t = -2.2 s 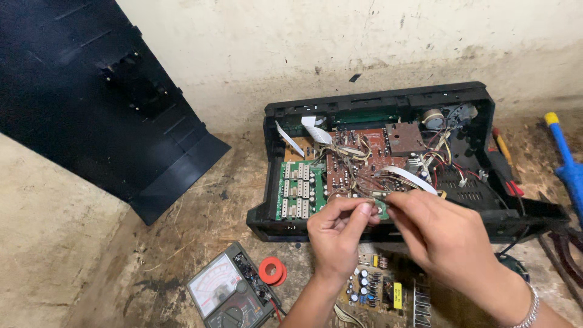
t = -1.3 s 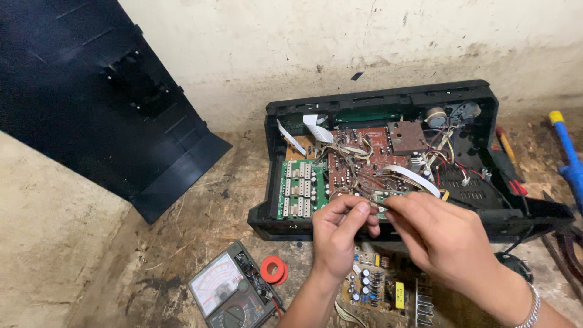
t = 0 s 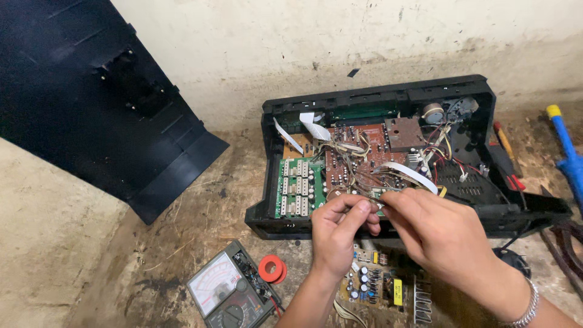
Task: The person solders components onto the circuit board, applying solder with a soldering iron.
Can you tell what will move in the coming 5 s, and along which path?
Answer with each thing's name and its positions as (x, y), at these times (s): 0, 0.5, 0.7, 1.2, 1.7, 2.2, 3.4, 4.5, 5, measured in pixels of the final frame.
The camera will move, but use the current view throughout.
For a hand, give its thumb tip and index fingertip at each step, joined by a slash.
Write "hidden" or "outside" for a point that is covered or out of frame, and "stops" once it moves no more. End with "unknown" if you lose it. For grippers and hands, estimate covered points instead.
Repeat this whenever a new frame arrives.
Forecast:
left hand: (367, 204)/(373, 208) (367, 205)/(372, 209) (368, 205)/(374, 209) (368, 206)/(373, 208) (369, 207)/(374, 209) (369, 206)/(373, 209) (383, 211)/(382, 200) (363, 210)/(363, 208) (237, 321)/(233, 324)
right hand: (392, 215)/(384, 199) (391, 215)/(382, 200) (391, 215)/(384, 200) (390, 216)/(383, 201) (391, 217)/(384, 201) (391, 217)/(383, 202) (394, 210)/(396, 202) (408, 204)/(404, 188) unknown

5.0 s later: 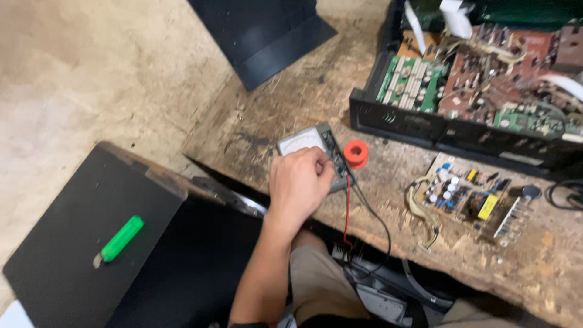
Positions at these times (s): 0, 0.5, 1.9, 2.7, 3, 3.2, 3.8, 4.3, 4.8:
red multimeter probe with lead: hidden hidden outside outside outside outside outside (344, 272) (283, 191)
black multimeter probe with lead: hidden hidden outside outside outside outside outside (432, 280) (386, 223)
left hand: (332, 165)/(326, 168) (329, 173)/(322, 171) (341, 294)/(354, 262) (297, 327)/(298, 326) outside outside outside outside (292, 184)/(287, 173)

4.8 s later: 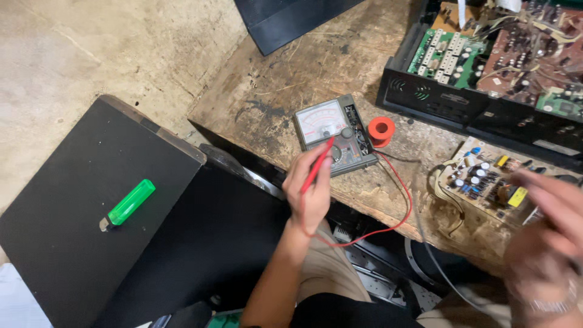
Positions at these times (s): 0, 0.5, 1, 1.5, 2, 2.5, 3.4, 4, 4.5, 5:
black multimeter probe with lead: (426, 207) (386, 152) (372, 158) stops
left hand: (328, 159)/(324, 145) (333, 154)/(332, 152) (331, 152)/(330, 152) (331, 153)/(332, 152) stops
right hand: (543, 225)/(534, 197) (370, 149)/(365, 139) (356, 156)/(355, 150) stops

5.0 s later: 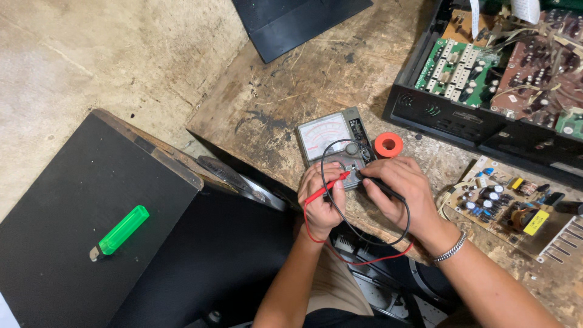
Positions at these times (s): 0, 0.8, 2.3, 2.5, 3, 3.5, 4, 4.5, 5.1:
red multimeter probe with lead: (327, 187) (328, 187) (327, 186) (328, 186) (329, 186) outside hidden hidden hidden
tiny electronic component: (353, 169) (353, 169) (353, 169) (353, 169) (353, 169) hidden hidden hidden (581, 318)
left hand: (339, 179)/(340, 178) (341, 178)/(341, 177) (338, 178)/(339, 177) (339, 178)/(340, 176) (341, 178)/(341, 177) (411, 327)/(422, 323) (375, 176)/(363, 162) (416, 212)/(427, 215) (576, 326)/(564, 316)
right hand: (364, 181)/(362, 178) (364, 180)/(361, 176) (361, 178)/(357, 172) (360, 178)/(356, 172) (362, 179)/(358, 173) (554, 327)/(540, 319) outside/(430, 306) outside outside

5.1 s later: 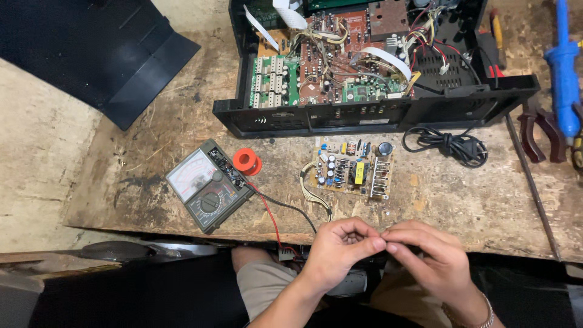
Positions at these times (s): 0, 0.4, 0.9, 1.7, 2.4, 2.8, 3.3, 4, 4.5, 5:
yellow power supply circuit board with heatsink: (353, 168) (353, 168) (335, 158) (341, 58) (344, 64) (348, 66) (350, 68) (353, 69) (353, 70) (347, 68)
tiny electronic component: (383, 237) hidden hidden hidden (345, 90) (342, 90) (344, 87) hidden hidden hidden
left hand: (384, 244)/(378, 240) (330, 178)/(299, 169) (303, 193)/(274, 137) (272, 20)/(350, 7) (282, 20)/(349, 12) (283, 23)/(348, 14) (285, 26)/(346, 16) (289, 31)/(348, 18) (289, 32)/(348, 19) (285, 28)/(349, 17)
right hand: (388, 248)/(385, 239) (405, 178)/(404, 175) (401, 190)/(396, 187) (341, 88)/(345, 84) (348, 88)/(352, 83) (344, 89)/(350, 83) (348, 85)/(351, 83) (353, 85)/(360, 86) (353, 88)/(360, 88) (347, 85)/(351, 82)

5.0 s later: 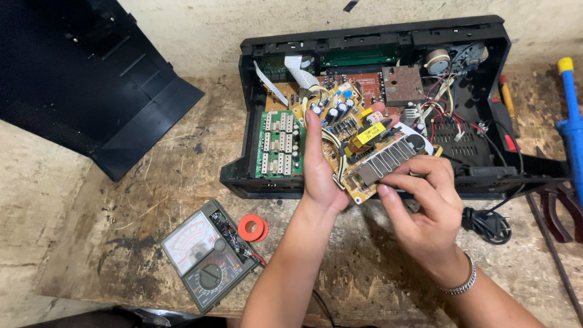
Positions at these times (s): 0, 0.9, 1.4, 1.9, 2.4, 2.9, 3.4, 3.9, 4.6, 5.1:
left hand: (310, 113)/(381, 108) (317, 114)/(387, 112) (315, 113)/(387, 113) (308, 110)/(385, 112) (310, 111)/(385, 112) (311, 111)/(385, 114) stops
right hand: (382, 184)/(386, 180) (381, 187)/(385, 187) (379, 187)/(381, 183) (379, 190)/(382, 181) (373, 190)/(377, 179) stops

